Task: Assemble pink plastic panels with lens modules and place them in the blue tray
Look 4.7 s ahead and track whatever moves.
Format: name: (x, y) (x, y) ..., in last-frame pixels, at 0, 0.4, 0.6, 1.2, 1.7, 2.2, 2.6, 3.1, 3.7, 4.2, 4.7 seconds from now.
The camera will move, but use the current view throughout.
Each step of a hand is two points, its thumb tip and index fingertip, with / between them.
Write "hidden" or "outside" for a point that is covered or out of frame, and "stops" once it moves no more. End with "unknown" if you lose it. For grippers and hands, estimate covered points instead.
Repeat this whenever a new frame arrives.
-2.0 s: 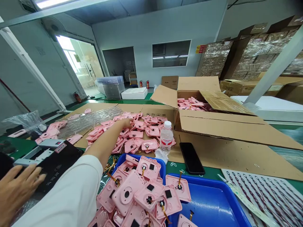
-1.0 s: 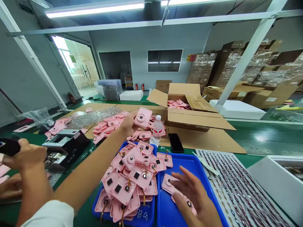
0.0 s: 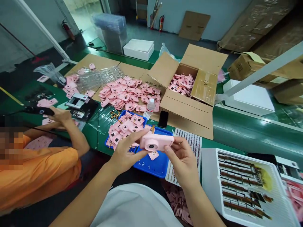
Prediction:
pink camera panel with lens: (157, 143) (147, 120) (141, 118) (134, 111) (139, 113) (149, 118) (152, 120) (155, 121) (155, 120) (154, 125) (147, 124)
left hand: (148, 151)/(146, 130) (137, 129)/(132, 111) (139, 129)/(134, 107) (130, 120)/(129, 104) (133, 119)/(135, 107) (141, 124)/(145, 111) (144, 126)/(147, 112) (148, 130)/(151, 113) (150, 129)/(147, 107) (146, 133)/(143, 110) (145, 131)/(144, 115)
right hand: (166, 145)/(167, 141) (155, 124)/(159, 115) (150, 117)/(151, 112) (139, 114)/(144, 108) (141, 120)/(150, 108) (149, 126)/(162, 109) (152, 132)/(167, 110) (151, 139)/(168, 109) (156, 137)/(166, 113) (158, 139)/(167, 119) (145, 138)/(153, 123)

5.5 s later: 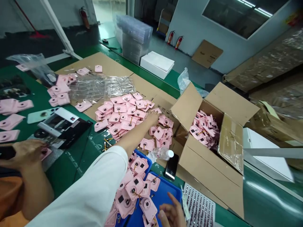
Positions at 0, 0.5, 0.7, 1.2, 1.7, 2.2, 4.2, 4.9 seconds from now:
pink camera panel with lens: hidden (159, 113) (157, 136) hidden hidden hidden hidden hidden
left hand: (161, 119)/(160, 115) (161, 117)/(158, 114) (158, 129)/(156, 131) unknown

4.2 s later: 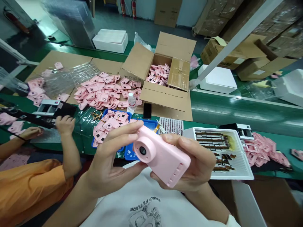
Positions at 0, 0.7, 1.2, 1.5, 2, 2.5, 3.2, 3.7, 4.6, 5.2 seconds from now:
pink camera panel with lens: (162, 156) (159, 141) (158, 140) (159, 142) (163, 143) (161, 147) (160, 149) (159, 152) (154, 155) (157, 153)
left hand: (146, 161)/(138, 137) (149, 156)/(136, 122) (156, 161)/(144, 116) (154, 164)/(151, 130) (155, 171)/(142, 121) (162, 178)/(148, 136) (159, 182)/(144, 143) (159, 186)/(145, 143) (170, 189)/(157, 139) (147, 183)/(136, 138)

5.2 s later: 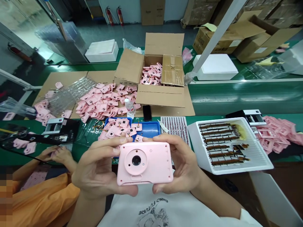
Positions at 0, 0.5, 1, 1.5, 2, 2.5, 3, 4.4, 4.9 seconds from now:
pink camera panel with lens: (145, 163) (149, 160) (149, 160) (148, 153) (148, 154) (148, 160) (146, 159) (142, 164) (140, 163)
left hand: (139, 195)/(119, 152) (144, 194)/(124, 146) (148, 193)/(125, 146) (141, 165)/(138, 158) (139, 163)/(148, 167) (154, 183)/(132, 145) (149, 177)/(132, 147) (144, 181)/(127, 151) (146, 185)/(127, 150)
right hand: (151, 204)/(156, 139) (155, 195)/(158, 137) (156, 201)/(159, 137) (147, 179)/(157, 135) (148, 179)/(156, 136) (154, 198)/(157, 138) (153, 192)/(157, 137) (148, 198)/(153, 141) (146, 197)/(151, 140)

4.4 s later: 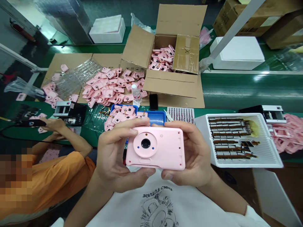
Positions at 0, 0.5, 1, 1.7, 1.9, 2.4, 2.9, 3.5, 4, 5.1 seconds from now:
pink camera panel with lens: (155, 148) (154, 147) (155, 146) (154, 135) (155, 133) (157, 144) (156, 147) (153, 148) (150, 152) (143, 152)
left hand: (157, 165)/(142, 132) (159, 170)/(141, 131) (158, 167)/(141, 130) (165, 169)/(173, 151) (170, 178)/(173, 152) (164, 171)/(154, 121) (151, 159)/(160, 149) (157, 170)/(140, 131) (150, 177)/(129, 127) (146, 177)/(123, 127)
right hand: (159, 182)/(169, 125) (158, 181)/(167, 124) (158, 179)/(168, 124) (156, 154)/(166, 119) (157, 150)/(165, 119) (160, 173)/(169, 123) (157, 175)/(168, 126) (158, 176)/(166, 127) (154, 186)/(163, 130) (149, 180)/(157, 128)

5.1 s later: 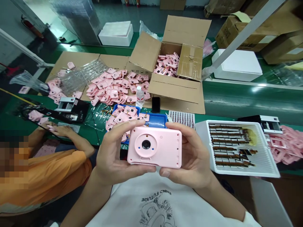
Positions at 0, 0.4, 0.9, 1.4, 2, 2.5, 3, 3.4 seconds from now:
pink camera panel with lens: (155, 147) (155, 145) (155, 144) (154, 143) (152, 145) (155, 144) (149, 137) (111, 115)
left hand: (155, 171)/(138, 122) (157, 171)/(139, 120) (158, 169)/(141, 119) (151, 159)/(145, 131) (152, 157)/(155, 149) unknown
right hand: (158, 175)/(170, 125) (158, 172)/(169, 123) (158, 173)/(169, 123) (155, 170)/(167, 125) (155, 170)/(165, 126) (158, 170)/(167, 125) (153, 158)/(159, 118) (144, 127)/(146, 119)

